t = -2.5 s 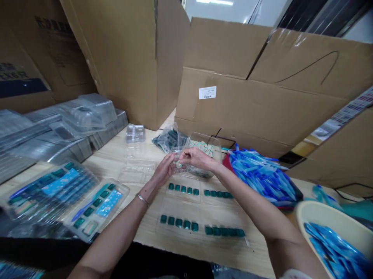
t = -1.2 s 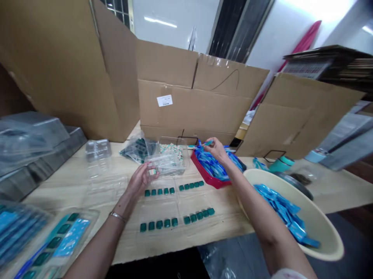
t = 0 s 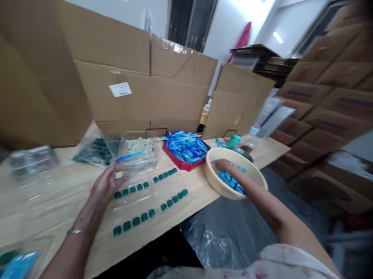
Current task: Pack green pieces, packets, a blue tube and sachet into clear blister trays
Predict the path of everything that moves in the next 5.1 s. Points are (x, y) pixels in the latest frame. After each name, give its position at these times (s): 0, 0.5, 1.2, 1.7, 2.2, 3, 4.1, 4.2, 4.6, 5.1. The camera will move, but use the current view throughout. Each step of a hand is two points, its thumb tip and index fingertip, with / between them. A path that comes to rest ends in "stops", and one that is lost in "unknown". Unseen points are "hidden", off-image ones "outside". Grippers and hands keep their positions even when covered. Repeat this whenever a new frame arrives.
clear blister tray: (135, 164) (136, 165) (136, 166) (134, 167) (22, 257) outside (99, 269) (99, 269) outside outside
clear insert with green pieces: (135, 222) (135, 222) (135, 222) (135, 222) (135, 222) (138, 229) (93, 260) (92, 260) (78, 274) outside
blue tube: (129, 157) (127, 157) (127, 157) (130, 158) outside outside outside outside outside outside
blue sachet: hidden (218, 159) (136, 163) (135, 169) (29, 255) outside (105, 268) (106, 266) (96, 278) outside
small white-green packets: (120, 175) (120, 175) (123, 175) (121, 176) outside outside outside outside outside hidden
left hand: (117, 168)/(119, 164) (115, 167)/(119, 164) (116, 167)/(119, 163) (118, 167)/(121, 163) outside outside outside outside outside outside

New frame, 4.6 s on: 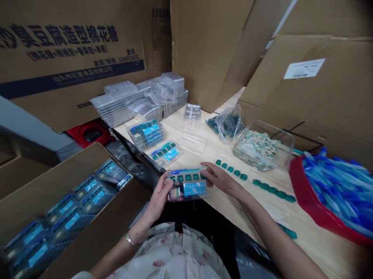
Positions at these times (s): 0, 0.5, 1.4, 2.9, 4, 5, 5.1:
clear blister tray: (188, 186) (162, 156) (164, 153) stops
clear blister tray: (192, 143) (192, 143) (202, 146) (236, 140) stops
clear insert with green pieces: (188, 177) (160, 152) stops
blue tube: (185, 170) (157, 148) (160, 146) stops
blue sachet: (194, 189) (168, 158) (169, 154) stops
left hand: (172, 180)/(172, 171) (153, 157)/(145, 152) (165, 160)/(156, 149) (221, 130)/(224, 127) (220, 133)/(223, 130) stops
right hand: (202, 170)/(200, 165) (168, 142)/(172, 143) (200, 152)/(199, 155) (276, 159)/(270, 157) (266, 153)/(263, 155) (274, 162)/(269, 161) (273, 164)/(267, 161)

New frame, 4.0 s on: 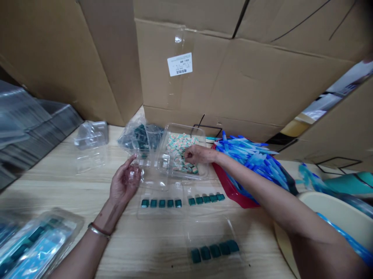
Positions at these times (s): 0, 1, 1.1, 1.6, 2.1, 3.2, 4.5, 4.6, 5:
clear blister tray: (150, 167) (153, 170) (153, 169) (154, 171) (154, 172) (158, 176) (157, 174) (155, 172) (155, 171)
small white-green packets: hidden hidden hidden (193, 158) (191, 162) (147, 168) (137, 180) stops
left hand: (130, 164)/(134, 156) (131, 163)/(136, 156) (132, 164)/(136, 156) (132, 163)/(136, 156) (132, 163)/(137, 156) (140, 168)/(147, 162) (134, 166)/(141, 161) stops
right hand: (188, 161)/(188, 164) (197, 168)/(194, 170) (198, 170)/(193, 169) (196, 166)/(195, 165) (198, 170)/(195, 171) (150, 177)/(153, 170) (192, 148)/(189, 150) (197, 155)/(194, 157) (191, 159)/(191, 158)

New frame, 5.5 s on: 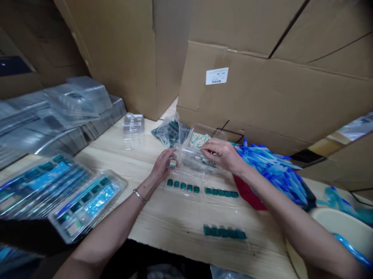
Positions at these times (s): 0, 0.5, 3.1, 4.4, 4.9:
clear blister tray: (188, 162) (188, 168) (197, 168) (199, 171) (200, 170)
blue tube: hidden hidden (287, 173) (206, 162) (204, 159)
blue sachet: hidden hidden hidden (353, 227) (225, 173)
small white-green packets: (173, 163) (172, 164) (179, 169) stops
left hand: (172, 151)/(176, 150) (174, 152)/(178, 152) (181, 157)/(182, 154) (185, 161)/(186, 156) (183, 160)/(185, 157)
right hand: (203, 151)/(199, 152) (176, 168)/(176, 168) (275, 170)/(271, 173) (351, 228)/(342, 226) (228, 178)/(222, 166)

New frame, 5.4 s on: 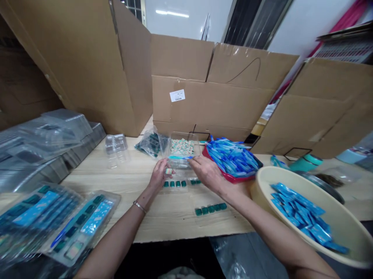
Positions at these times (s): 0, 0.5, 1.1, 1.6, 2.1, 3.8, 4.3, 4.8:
clear blister tray: (181, 167) (178, 161) (162, 224) (161, 237) (160, 234) hidden (100, 220) (100, 220)
clear insert with green pieces: (211, 208) (211, 208) (210, 224) (177, 216) (157, 213) hidden hidden hidden
blue tube: (181, 158) (174, 150) (159, 204) (159, 217) (158, 211) hidden hidden hidden
blue sachet: (190, 165) (178, 164) (158, 223) (166, 233) (166, 232) hidden hidden hidden
small white-green packets: (169, 171) (161, 165) (135, 234) (143, 239) (140, 242) hidden hidden hidden
left hand: (167, 160)/(168, 159) (158, 155)/(160, 154) (133, 217)/(134, 212) (133, 218)/(142, 213) (138, 222)/(140, 216) unknown
right hand: (193, 165)/(187, 163) (205, 177)/(203, 177) (218, 236)/(206, 222) (180, 213)/(171, 207) (174, 206)/(174, 198) (179, 204)/(175, 198) (187, 201)/(179, 199) (186, 201)/(178, 199)

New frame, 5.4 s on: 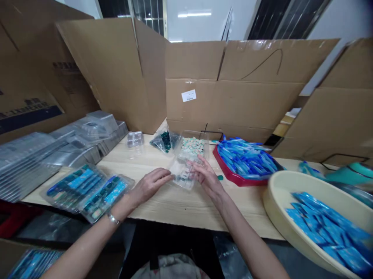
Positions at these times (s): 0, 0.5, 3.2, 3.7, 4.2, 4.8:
clear blister tray: (184, 172) (182, 176) hidden (180, 194) (180, 192) (173, 184)
left hand: (162, 179)/(172, 175) (177, 167)/(176, 162) unknown
right hand: (197, 163)/(199, 153) (191, 183)/(195, 166) (303, 258)/(291, 251) outside (278, 240)/(265, 221) (209, 187)/(207, 178)

